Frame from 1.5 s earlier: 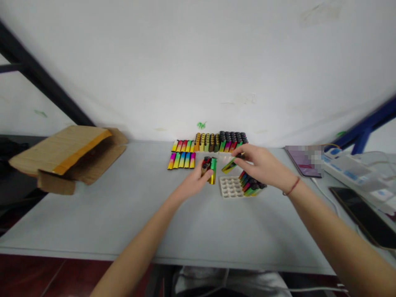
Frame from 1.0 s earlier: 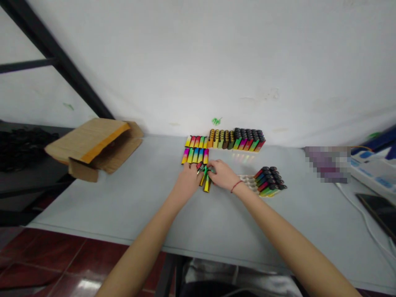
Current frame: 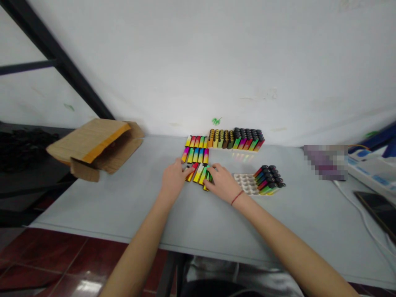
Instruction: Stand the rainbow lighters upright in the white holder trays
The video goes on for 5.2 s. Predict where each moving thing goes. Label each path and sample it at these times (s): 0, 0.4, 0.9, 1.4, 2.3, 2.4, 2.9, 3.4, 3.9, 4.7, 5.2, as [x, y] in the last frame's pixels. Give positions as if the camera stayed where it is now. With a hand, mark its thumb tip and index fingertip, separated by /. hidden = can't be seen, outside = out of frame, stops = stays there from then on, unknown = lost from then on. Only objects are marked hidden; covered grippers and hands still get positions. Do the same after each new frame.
bunch of rainbow lighters: hidden hidden hidden hidden [261, 178] [259, 178] [259, 176] [257, 174] [228, 150] [198, 136] [198, 137]
rainbow lighter: hidden hidden hidden hidden hidden hidden hidden [267, 174] [253, 155] [204, 142] [203, 141]
left hand: [193, 167]/[184, 164] [189, 173]/[192, 173] [204, 181]/[203, 169] [266, 194]/[264, 167] [265, 191]/[260, 172] [265, 190]/[260, 173] [262, 189]/[260, 167] [261, 182]/[259, 170] [237, 150]/[229, 147] [200, 141]/[197, 138] [198, 140]/[196, 138]
right hand: [205, 179]/[206, 174] [201, 190]/[203, 173] [241, 181]/[238, 162] [269, 189]/[260, 167] [268, 182]/[256, 171] [268, 182]/[256, 171] [270, 182]/[261, 168] [271, 174]/[261, 167] [254, 144]/[250, 139] [202, 134]/[201, 131] [203, 131]/[202, 133]

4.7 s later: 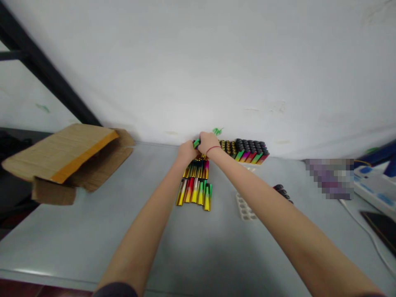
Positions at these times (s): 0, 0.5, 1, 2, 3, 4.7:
bunch of rainbow lighters: [282, 193] [282, 193] [282, 193] [277, 197] [265, 183] [200, 169]
left hand: [199, 152]/[195, 148] [197, 150]/[195, 148] [195, 150]/[188, 143] [270, 222]/[261, 189] [257, 194]/[249, 166] [198, 171]/[195, 161]
right hand: [202, 145]/[200, 141] [202, 141]/[201, 143] [198, 149]/[203, 147] [264, 199]/[287, 181] [254, 178]/[253, 180] unknown

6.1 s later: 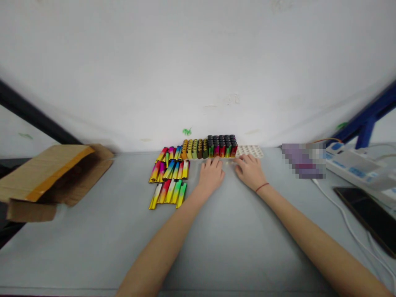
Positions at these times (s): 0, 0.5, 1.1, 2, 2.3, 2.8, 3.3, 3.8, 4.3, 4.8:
white holder tray: [249, 152] [249, 152] [249, 152] [249, 152] [249, 152] [228, 153] [220, 153] stops
white holder tray with rainbow lighters: [222, 148] [222, 148] [221, 148] [227, 161] [234, 176] [228, 185] stops
left hand: [221, 170]/[221, 164] [224, 168]/[223, 163] [210, 160]/[206, 153] [210, 168]/[209, 161] [215, 188]/[212, 183] [215, 194]/[214, 184] [226, 191]/[218, 160] [227, 195]/[220, 174] [221, 187]/[217, 172] [221, 186]/[217, 171]
right hand: [238, 165]/[235, 161] [232, 163]/[230, 160] [230, 156]/[235, 154] [232, 174]/[236, 178] [248, 192]/[250, 191] [236, 158]/[235, 153] [259, 152]/[252, 153] [224, 198]/[215, 166] [219, 182]/[211, 169] [219, 181]/[213, 172]

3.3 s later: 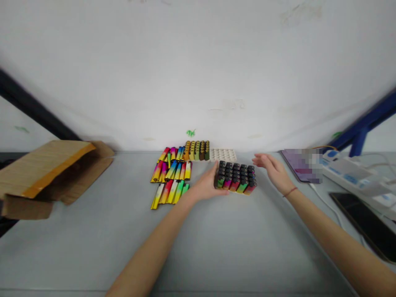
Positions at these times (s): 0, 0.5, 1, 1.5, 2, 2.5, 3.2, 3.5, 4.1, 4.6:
bunch of rainbow lighters: hidden [217, 181] [215, 180] [214, 181] [202, 174] [160, 166] [158, 172] [157, 173] [167, 171] [167, 171]
rainbow lighter: hidden hidden hidden [220, 179] [213, 170] [184, 166] [182, 170] [189, 173] [194, 170] [191, 169]
left hand: [228, 194]/[220, 162] [229, 197]/[222, 176] [223, 189]/[219, 174] [224, 188]/[220, 173] [214, 177]/[209, 166] [168, 168]/[162, 164] [175, 166]/[166, 162] [172, 164]/[167, 162] [160, 167]/[162, 162] [160, 164]/[162, 158]
right hand: [260, 156]/[253, 157] [227, 200]/[219, 167] [222, 184]/[213, 171] [222, 183]/[216, 173] [219, 170]/[210, 166] [185, 158]/[180, 155] [184, 166]/[180, 166] [192, 174]/[190, 176] [185, 176]/[189, 167] [182, 175]/[188, 166]

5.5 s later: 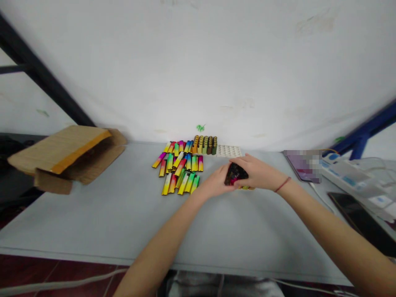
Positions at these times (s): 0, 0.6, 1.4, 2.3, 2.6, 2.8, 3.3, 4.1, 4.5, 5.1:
bunch of rainbow lighters: [231, 175] [231, 172] [227, 170] [155, 158] [158, 167] [164, 174] [169, 174] [170, 179] [171, 179] [167, 183]
rainbow lighter: hidden hidden [235, 167] [193, 161] [194, 168] [194, 178] [196, 179] [194, 180] stops
left hand: [238, 187]/[237, 165] [235, 181]/[233, 162] [231, 170]/[229, 161] [162, 155]/[156, 158] [165, 164]/[158, 166] [169, 172]/[162, 171] [176, 170]/[166, 162] [169, 170]/[165, 161] [175, 166]/[175, 158] [243, 189]/[244, 169]
right hand: [237, 182]/[229, 166] [237, 174]/[228, 158] [238, 168]/[230, 164] [196, 150]/[192, 150] [198, 157]/[192, 155] [195, 166]/[191, 164] [193, 173]/[190, 174] [193, 179]/[191, 176] [228, 175]/[221, 172] [244, 181]/[236, 158]

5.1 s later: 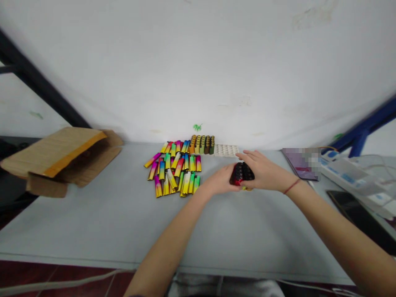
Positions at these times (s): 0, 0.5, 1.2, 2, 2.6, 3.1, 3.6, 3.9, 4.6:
bunch of rainbow lighters: [236, 175] [237, 175] [236, 173] [236, 169] [233, 167] [216, 159] [156, 154] [167, 159] [158, 163]
rainbow lighter: hidden hidden hidden [240, 162] [240, 164] [238, 156] [189, 157] [183, 162] [183, 163]
left hand: [241, 189]/[242, 169] [241, 186]/[241, 168] [239, 182]/[241, 164] [237, 178]/[238, 158] [233, 170]/[233, 158] [219, 154]/[212, 146] [162, 150]/[159, 149] [177, 156]/[173, 152] [181, 156]/[168, 145]
right hand: [242, 181]/[233, 158] [242, 180]/[233, 168] [243, 175]/[237, 171] [242, 169]/[240, 165] [243, 157]/[241, 157] [239, 146]/[234, 144] [188, 147]/[188, 147] [183, 154]/[184, 153] [184, 157]/[185, 157]

